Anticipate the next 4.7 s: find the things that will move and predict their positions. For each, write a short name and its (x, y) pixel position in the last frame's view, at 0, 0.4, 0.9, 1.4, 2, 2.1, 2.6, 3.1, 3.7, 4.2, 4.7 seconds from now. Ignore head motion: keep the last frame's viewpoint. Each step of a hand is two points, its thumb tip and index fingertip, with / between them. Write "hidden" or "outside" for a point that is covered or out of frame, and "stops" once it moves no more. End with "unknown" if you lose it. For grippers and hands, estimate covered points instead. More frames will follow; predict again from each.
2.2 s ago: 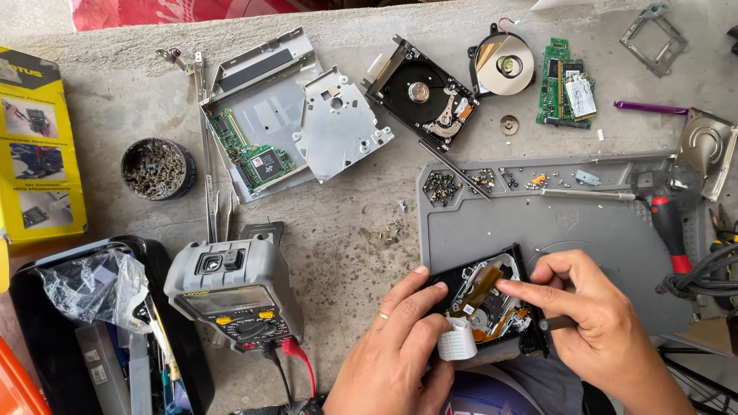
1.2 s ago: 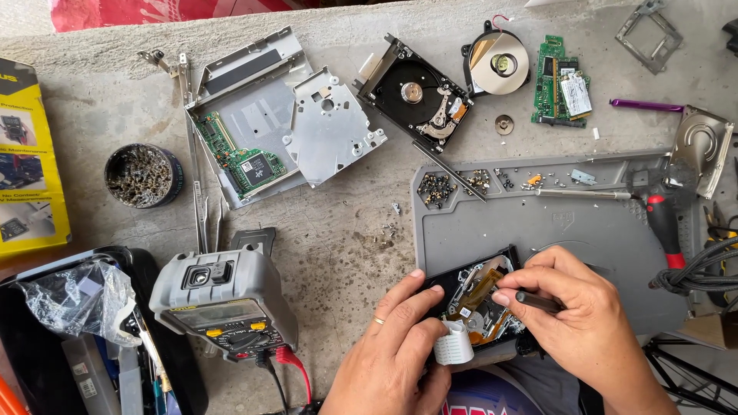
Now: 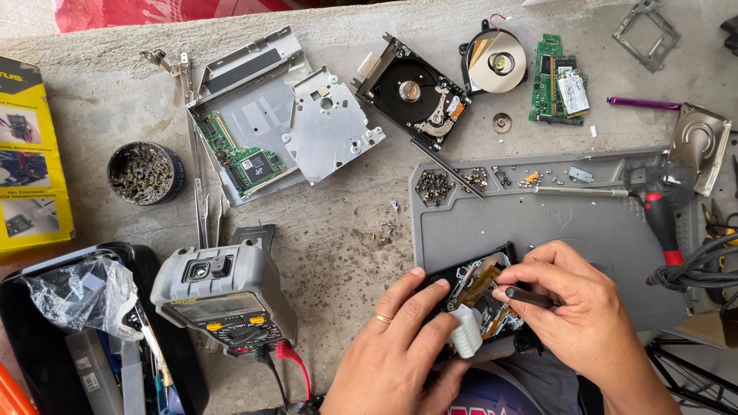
black optical drive mechanism with ribbon cables: (479, 301) (482, 306) (490, 309) (493, 307) (492, 306) (491, 306) (489, 306) (481, 302) (485, 307) (499, 312) (505, 313)
slim black precision screwdriver: (527, 296) (530, 294) (590, 295) (552, 324) (540, 327) (538, 331) (530, 354) (521, 378) (524, 378) stops
left hand: (467, 358)/(455, 319) (479, 367)/(442, 344) (482, 370)/(444, 350) (482, 369)/(446, 350) (484, 369)/(445, 352) (483, 369)/(444, 352) (477, 368)/(438, 354) (473, 365)/(437, 347) (474, 368)/(437, 352) (486, 375)/(449, 357) (478, 371)/(451, 363)
right hand: (500, 296)/(500, 283) (504, 294)/(499, 280) (556, 290)/(545, 277) (557, 315)/(520, 299) (561, 318)/(515, 295) (566, 321)/(515, 297) (569, 337)/(510, 321) (560, 338)/(501, 328) (583, 355)/(524, 323) (557, 349)/(514, 328) (557, 346)/(515, 326)

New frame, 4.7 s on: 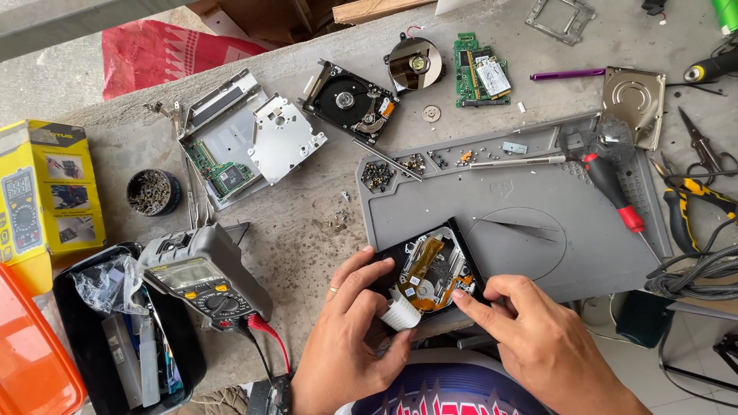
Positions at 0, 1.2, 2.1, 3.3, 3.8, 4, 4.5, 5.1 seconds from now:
black optical drive mechanism with ribbon cables: (430, 274) (425, 274) (413, 269) (419, 274) (422, 279) stops
slim black precision screwdriver: (479, 339) (479, 334) (468, 345) hidden hidden hidden hidden (550, 339)
left hand: (409, 328)/(383, 321) (400, 331)/(380, 320) (390, 324)/(374, 314) (394, 327)/(376, 315) (399, 333)/(377, 321) stops

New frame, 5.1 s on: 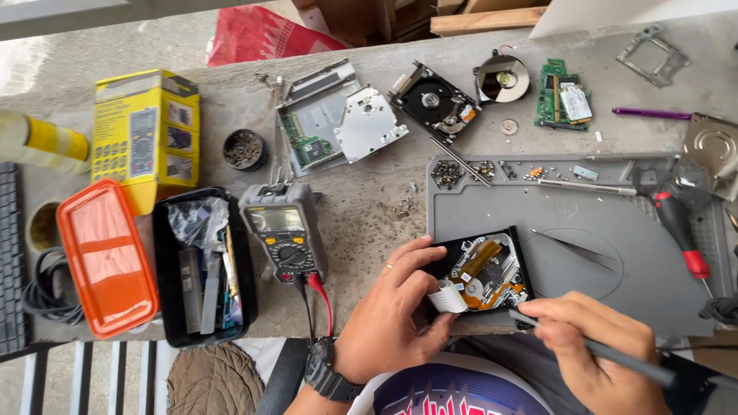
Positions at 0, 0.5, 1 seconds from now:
slim black precision screwdriver: (600, 348) (554, 341) (572, 298)
left hand: (449, 315)/(434, 299) (439, 320)/(430, 293) (426, 315)/(420, 274)
right hand: (556, 319)/(526, 311) (516, 316)/(506, 309) (556, 309)/(551, 297)

